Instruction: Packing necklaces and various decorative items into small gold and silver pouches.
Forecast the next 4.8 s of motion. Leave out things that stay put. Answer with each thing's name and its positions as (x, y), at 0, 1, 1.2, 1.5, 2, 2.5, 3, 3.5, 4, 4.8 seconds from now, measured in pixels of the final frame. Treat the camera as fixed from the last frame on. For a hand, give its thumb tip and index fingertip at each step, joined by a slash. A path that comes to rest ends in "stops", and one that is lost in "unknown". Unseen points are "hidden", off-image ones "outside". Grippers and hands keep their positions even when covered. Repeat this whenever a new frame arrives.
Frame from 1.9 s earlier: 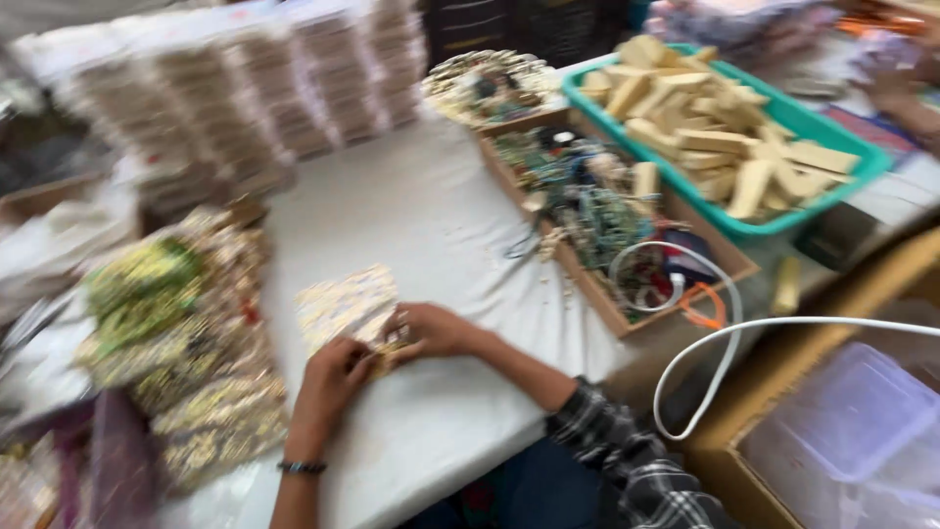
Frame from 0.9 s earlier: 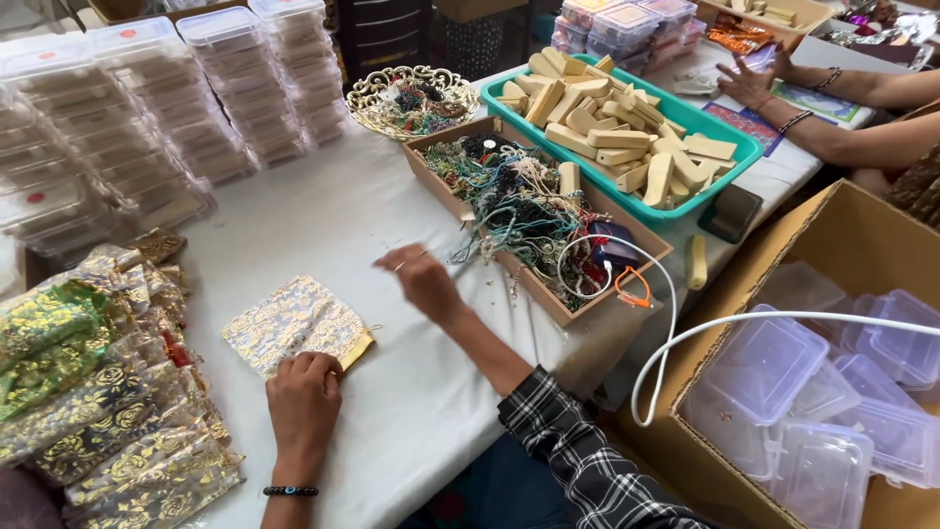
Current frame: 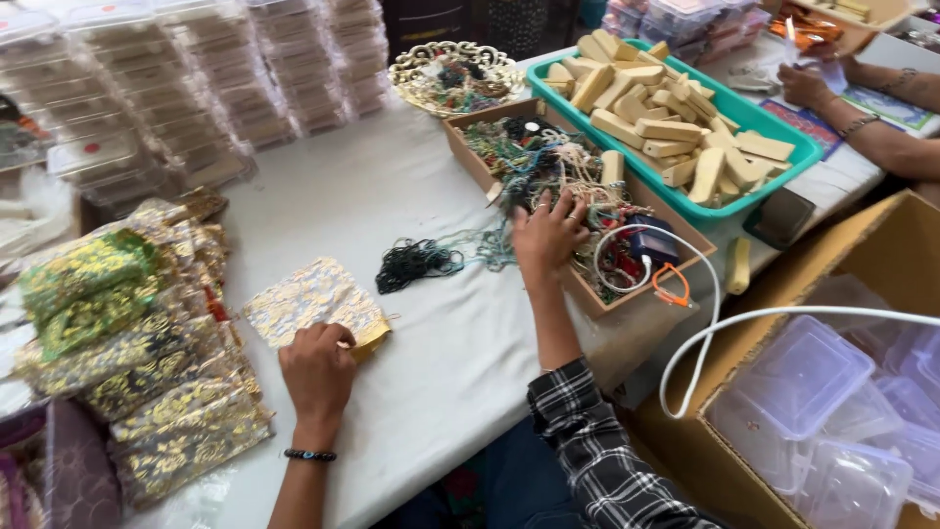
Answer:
silver organza pouch with gold rose print: (314, 309) (225, 364) stops
black multi-strand bead necklace: (416, 263) (377, 330) (333, 332) (340, 331) (360, 341) (391, 287) (380, 270) (444, 296) (433, 297) (276, 238)
teal and pale green bead strands: (489, 245) (437, 274) (456, 258) (398, 281) stops
left hand: (339, 346)/(349, 345) (363, 330)/(369, 306) (279, 319)/(328, 295) (261, 323)/(319, 278) (329, 314)/(362, 293) (345, 330)/(348, 308) (224, 321)/(222, 308) (183, 349)/(180, 330) (405, 318)/(390, 306) (57, 348)/(58, 347)
right hand: (522, 202)/(544, 181) (395, 296)/(371, 266) (419, 289)/(407, 267) (389, 302)/(385, 285) (368, 323)/(359, 315) (488, 199)/(487, 200) (516, 191)/(514, 193) (498, 207)/(492, 211) (477, 237)/(471, 236) (484, 252)/(481, 260)

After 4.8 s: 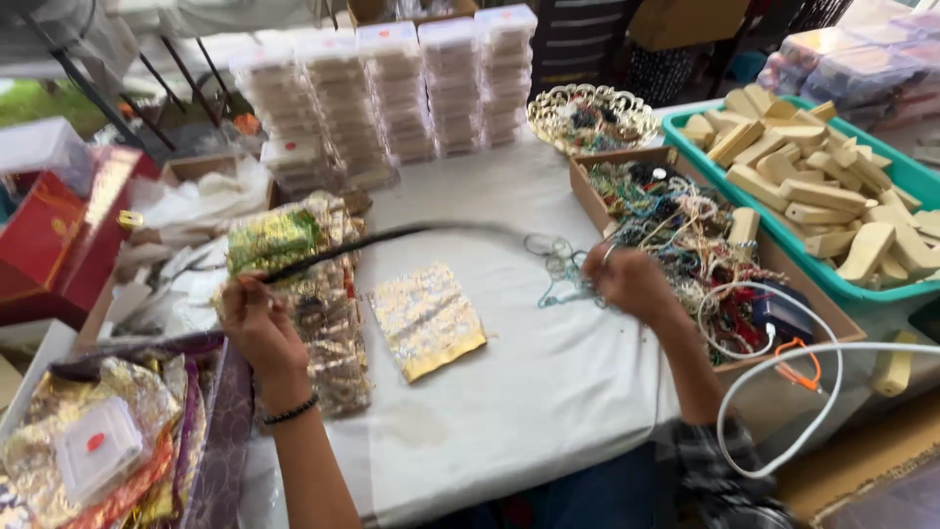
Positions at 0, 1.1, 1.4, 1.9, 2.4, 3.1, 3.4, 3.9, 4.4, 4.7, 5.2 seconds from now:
black multi-strand bead necklace: (419, 229) (537, 412) (486, 274) (463, 285) (473, 242) (453, 271) (472, 169) (412, 238) (425, 277) (451, 259) (492, 263)
left hand: (254, 281)/(255, 281) (385, 331)/(398, 322) (363, 258)/(360, 257) (367, 205)/(362, 206) (376, 173)/(370, 180) (404, 169)/(397, 181) (388, 172)/(383, 183) (376, 203)/(389, 203) (412, 246)/(425, 248) (365, 257)/(376, 255) (478, 291)/(493, 266)
right hand: (595, 277)/(592, 284) (656, 247)/(659, 255) (629, 203)/(623, 198) (568, 183)/(566, 186) (537, 220)/(530, 221) (553, 179)/(548, 181) (560, 200)/(552, 198) (529, 203)/(527, 202) (429, 312)/(427, 298) (480, 260)/(488, 220) (542, 241)/(509, 178)

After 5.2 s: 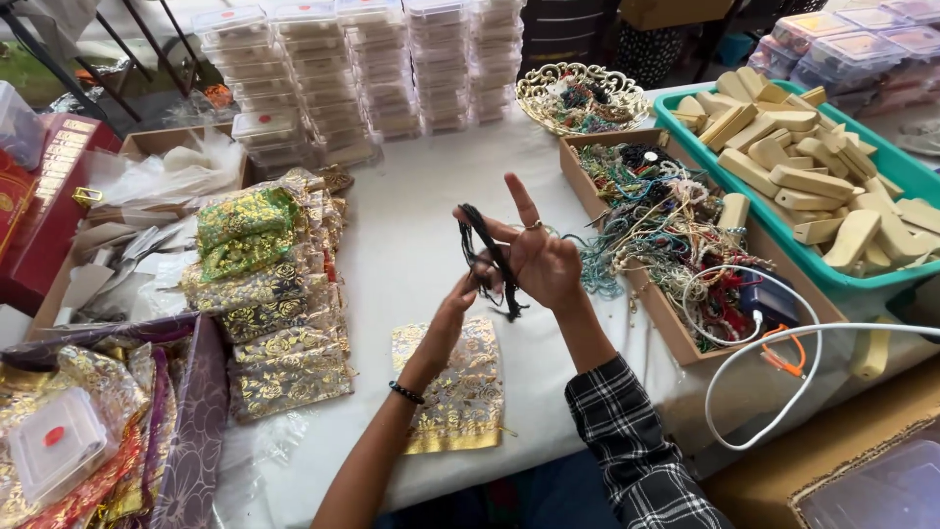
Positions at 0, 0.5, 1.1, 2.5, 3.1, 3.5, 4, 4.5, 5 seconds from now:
black multi-strand bead necklace: (488, 262) (486, 268) (445, 268) (481, 272) (483, 260) (479, 273) (499, 266) (513, 242) (516, 270)
left hand: (472, 290)/(486, 263) (439, 289)/(442, 284) (383, 269)/(389, 254) (424, 288)/(428, 275) (398, 268)/(444, 279) (423, 273)/(437, 275) (466, 296)/(474, 298) (397, 274)/(394, 261) (394, 289)/(397, 272)
right hand: (545, 242)/(509, 172) (520, 232)/(533, 210) (499, 269)/(493, 238) (519, 244)/(501, 219) (436, 301)/(431, 295) (462, 257)/(456, 256) (603, 197)/(599, 188) (661, 202)/(660, 194) (641, 198)/(633, 192)

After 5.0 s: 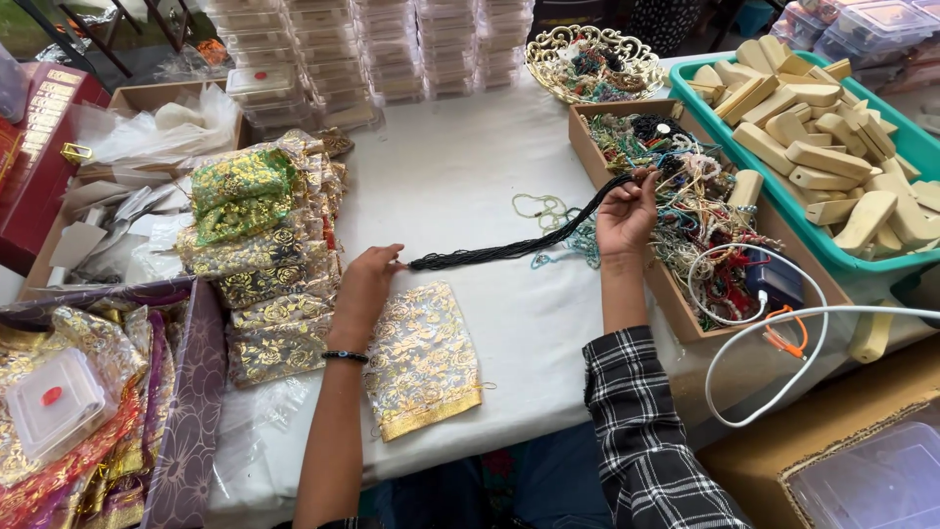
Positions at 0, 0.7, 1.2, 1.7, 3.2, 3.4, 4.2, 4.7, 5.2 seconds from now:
silver organza pouch with gold rose print: (421, 360) (421, 360) (421, 360) (421, 360) (421, 360) (421, 360) (421, 360) (425, 376) (400, 326)
black multi-strand bead necklace: (526, 247) (484, 259) (463, 271) (460, 274) (492, 282) (475, 279) (497, 259) (510, 247) (517, 237)
left hand: (398, 264)/(402, 246) (417, 243)/(416, 245) (437, 249)/(427, 231) (419, 243)/(387, 210) (447, 261)/(509, 274) (424, 258)/(486, 263) (476, 250)/(464, 248) (440, 425)/(419, 384) (404, 362)/(406, 359)
right hand: (662, 175)/(653, 168) (522, 201)/(518, 198) (448, 252)/(445, 245) (451, 254)/(447, 249) (492, 216)/(492, 211) (475, 259)/(473, 253) (476, 225)/(447, 235) (512, 211)/(510, 211) (516, 205)/(515, 209)

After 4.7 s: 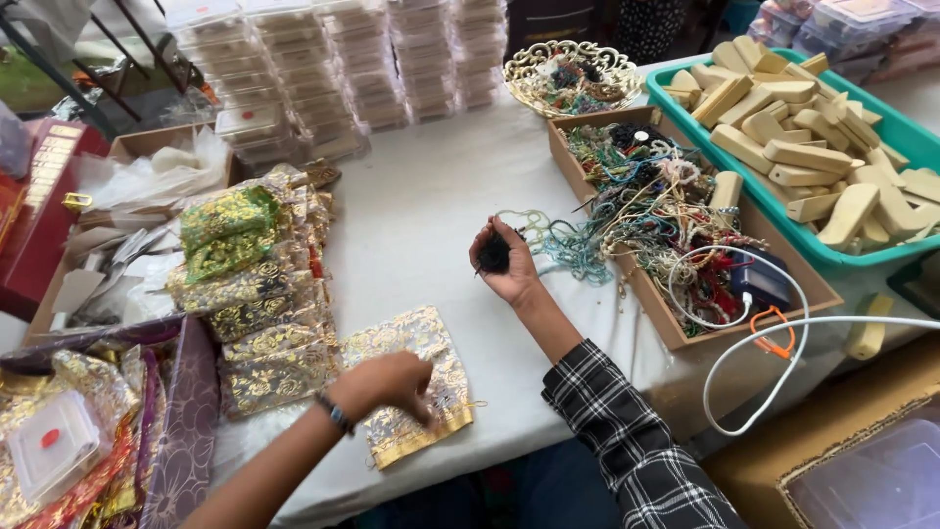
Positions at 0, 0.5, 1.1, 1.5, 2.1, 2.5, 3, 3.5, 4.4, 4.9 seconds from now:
silver organza pouch with gold rose print: (411, 382) (390, 334) (401, 286) (397, 285) (389, 276) (395, 255) (382, 242) (389, 221) (437, 189) (453, 193)
black multi-strand bead necklace: (495, 254) (501, 244) (498, 251) (483, 289) (474, 283) (474, 259) (467, 253) (450, 245) (507, 216) (504, 218)
left hand: (434, 431)/(413, 392) (397, 372)/(399, 369) (440, 285)/(441, 284) (439, 286)/(447, 277) (443, 289)/(446, 262) (445, 294)/(451, 255) (442, 285)/(451, 245) (448, 289)/(463, 251) (452, 287)/(452, 260) (473, 279)/(470, 269)
right hand: (494, 220)/(493, 220) (498, 213)/(498, 217) (487, 224)/(479, 225) (459, 295)/(455, 300) (459, 274)/(450, 269) (461, 252)/(452, 252) (459, 244)/(443, 246) (457, 244)/(435, 240) (483, 207)/(478, 201) (513, 204)/(499, 190)

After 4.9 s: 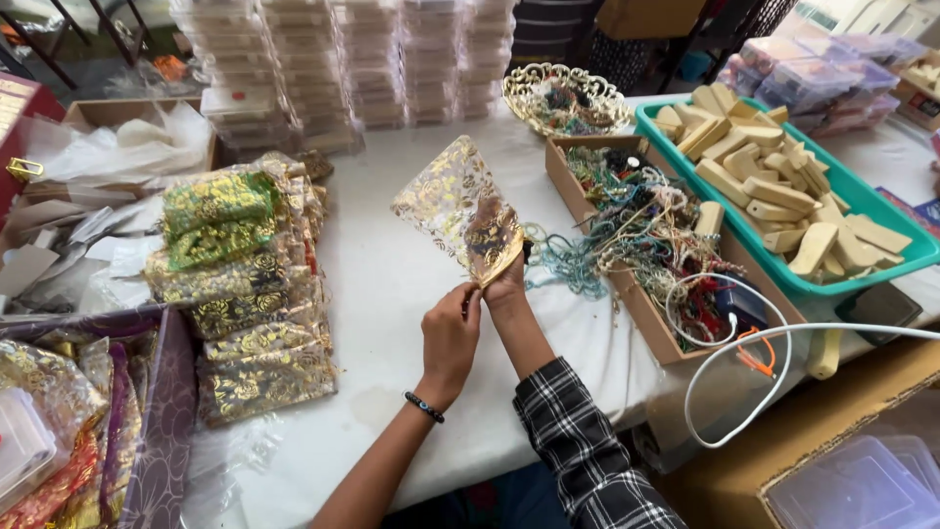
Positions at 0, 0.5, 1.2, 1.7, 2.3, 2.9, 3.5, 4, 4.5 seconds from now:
silver organza pouch with gold rose print: (460, 210) (459, 225) (458, 229) (489, 226) (496, 254) (494, 271) (517, 275) (539, 301) (528, 299)
black multi-strand bead necklace: (499, 238) (506, 245) (472, 272) (485, 251) (499, 249) (479, 282) (496, 271) (514, 312) (524, 295)
left hand: (479, 295)/(475, 285) (481, 316)/(479, 293) (470, 274)/(467, 264) (535, 334)/(541, 320) (525, 335)/(518, 325) (421, 270)/(454, 252) (435, 269)/(475, 265) (467, 282)/(500, 291) (449, 277)/(488, 278)
right hand: (509, 225)/(496, 211) (500, 232)/(484, 221) (450, 271)/(458, 257) (483, 250)/(485, 233) (504, 245)/(486, 231) (468, 254)/(445, 261) (466, 279)/(454, 288) (521, 280)/(503, 292) (508, 280)/(489, 289)

